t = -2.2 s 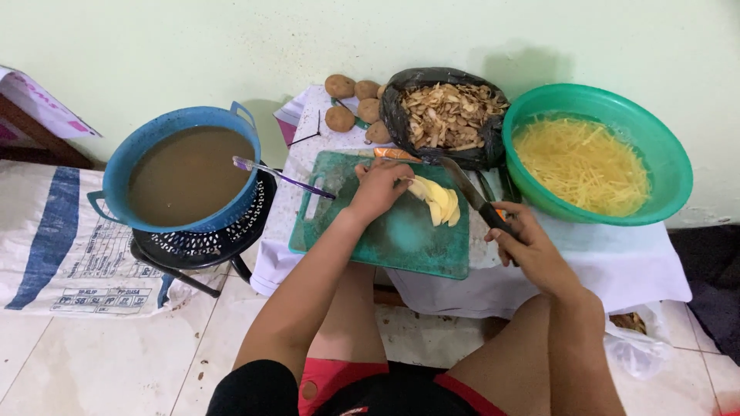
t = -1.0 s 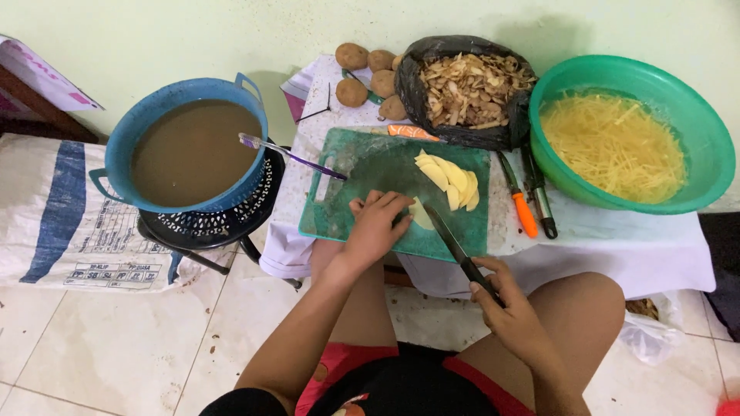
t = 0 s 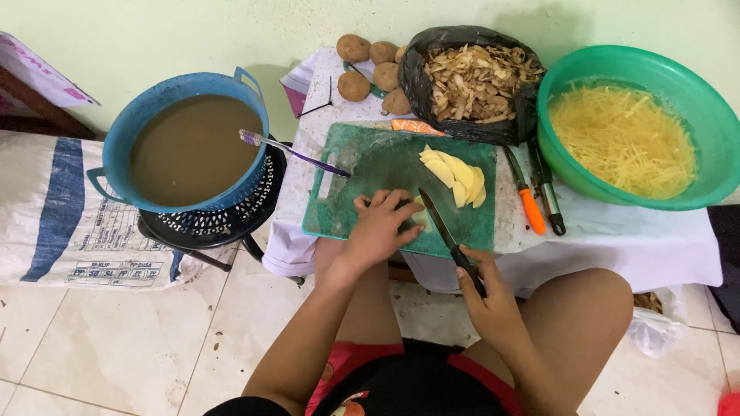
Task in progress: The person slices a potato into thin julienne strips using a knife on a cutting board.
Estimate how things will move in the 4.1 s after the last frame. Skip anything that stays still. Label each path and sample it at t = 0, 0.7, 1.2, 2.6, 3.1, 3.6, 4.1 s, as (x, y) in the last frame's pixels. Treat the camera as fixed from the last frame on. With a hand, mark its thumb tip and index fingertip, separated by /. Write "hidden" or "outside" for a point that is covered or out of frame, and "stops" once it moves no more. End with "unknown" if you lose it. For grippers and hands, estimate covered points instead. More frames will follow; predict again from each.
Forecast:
large black-handled kitchen knife: (452, 244) (456, 266) (449, 248) (450, 243) (451, 258) (449, 242) (440, 237)
right hand: (459, 274)/(461, 251) (462, 303)/(464, 278) (455, 281)/(456, 258) (459, 275)/(460, 255) (464, 285)/(461, 266) (462, 262)/(458, 244) (455, 258)/(448, 243)

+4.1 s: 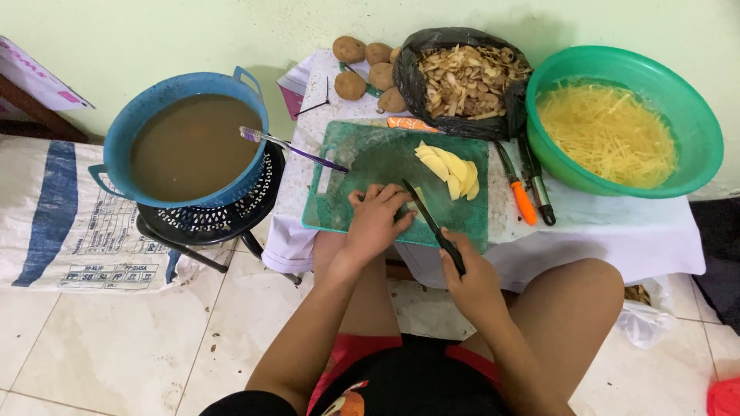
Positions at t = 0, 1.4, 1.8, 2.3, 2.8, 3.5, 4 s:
large black-handled kitchen knife: (436, 230) (450, 257) (448, 244) (434, 233) (452, 260) (433, 227) (455, 253)
right hand: (451, 249)/(444, 236) (457, 290)/(459, 266) (455, 274)/(457, 251) (442, 260)/(443, 240) (460, 295)/(462, 270) (440, 254)/(442, 235) (463, 285)/(467, 261)

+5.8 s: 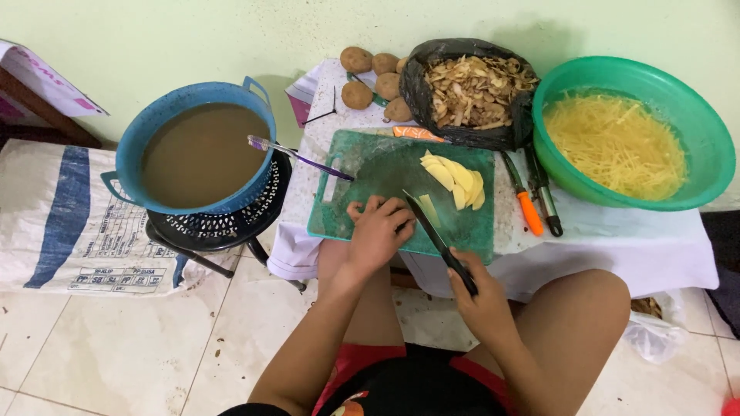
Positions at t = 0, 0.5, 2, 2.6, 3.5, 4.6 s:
large black-handled kitchen knife: (442, 246) (473, 249) (608, 169) (610, 198) (496, 256) (499, 248)
thin potato slice cut into strips: (427, 211) (427, 211) (593, 149) hidden hidden hidden
right hand: (451, 278)/(453, 254) (485, 278)/(487, 257) (611, 181)/(614, 172) (593, 200)/(604, 178) (515, 286)/(514, 267) (513, 278)/(512, 255)

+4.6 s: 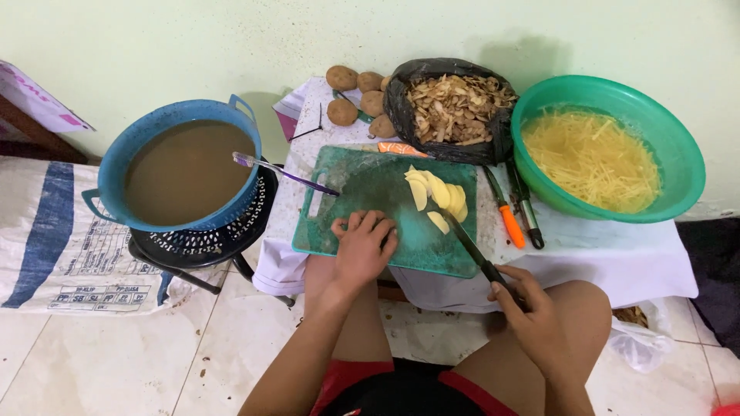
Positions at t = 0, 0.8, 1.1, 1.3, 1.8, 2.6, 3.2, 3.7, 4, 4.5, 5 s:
large black-handled kitchen knife: (482, 261) (452, 271) (444, 275) (443, 272) (440, 269) (446, 274) (449, 285) (436, 262) (438, 268) (443, 267) (431, 256)
small thin potato slice cut into strips: (438, 222) (411, 234) stops
left hand: (394, 234)/(392, 223) (400, 240)/(401, 232) (404, 246)/(407, 230) stops
right hand: (497, 291)/(496, 268) (464, 301)/(463, 278) (450, 308)/(453, 284) (450, 305)/(451, 281) (449, 301)/(451, 279) (455, 308)/(455, 282) (459, 321)/(461, 295) (442, 293)/(446, 271) (444, 301)/(448, 276) (450, 298)/(453, 275) (436, 285)/(438, 263)

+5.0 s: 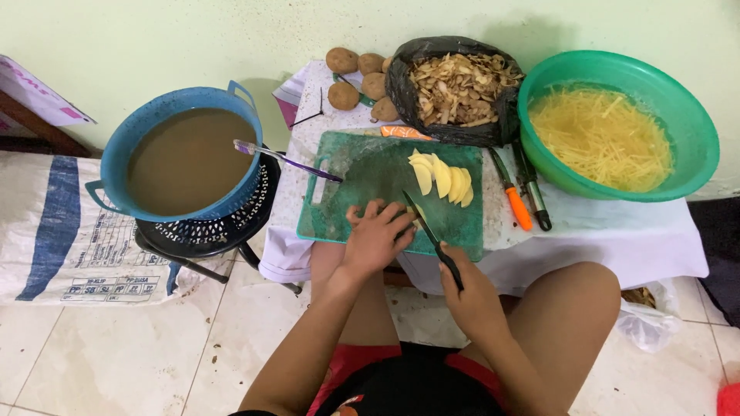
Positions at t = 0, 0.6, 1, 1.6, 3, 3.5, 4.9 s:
large black-handled kitchen knife: (435, 243) (446, 252) (441, 256) (448, 274) (445, 261) stops
right hand: (441, 272)/(443, 250) (455, 285)/(455, 262) (448, 289)/(450, 265) (457, 309)/(459, 284) (454, 295)/(457, 271) (448, 292)/(450, 267) (447, 292)/(451, 268)

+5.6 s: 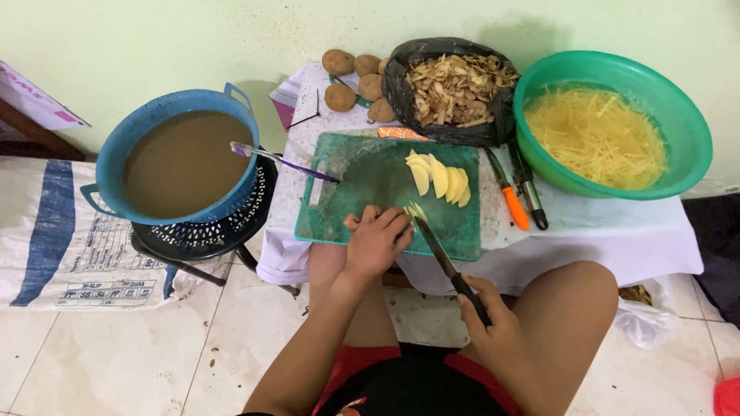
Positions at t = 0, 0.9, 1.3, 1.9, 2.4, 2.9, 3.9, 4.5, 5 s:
large black-handled kitchen knife: (452, 272) (432, 254) (435, 254) (457, 257) (449, 258) (454, 261) (631, 128) (653, 174) (597, 172)
small thin potato slice cut into strips: (416, 214) (416, 215) (416, 215) (416, 215) (415, 219) (414, 222) (618, 83) hidden hidden
left hand: (408, 226)/(408, 216) (406, 226)/(407, 218) (405, 223)/(407, 218) (407, 227)/(409, 217) (405, 224)/(408, 211) (404, 226)/(403, 217) (410, 229)/(406, 216) (412, 234)/(411, 221) (428, 201)/(417, 172)
right hand: (462, 305)/(464, 278) (437, 285)/(441, 261) (444, 284)/(444, 261) (470, 282)/(470, 262) (473, 276)/(461, 263) (473, 279)/(465, 264) (632, 161)/(646, 138) (683, 190)/(663, 174) (595, 189)/(597, 158)

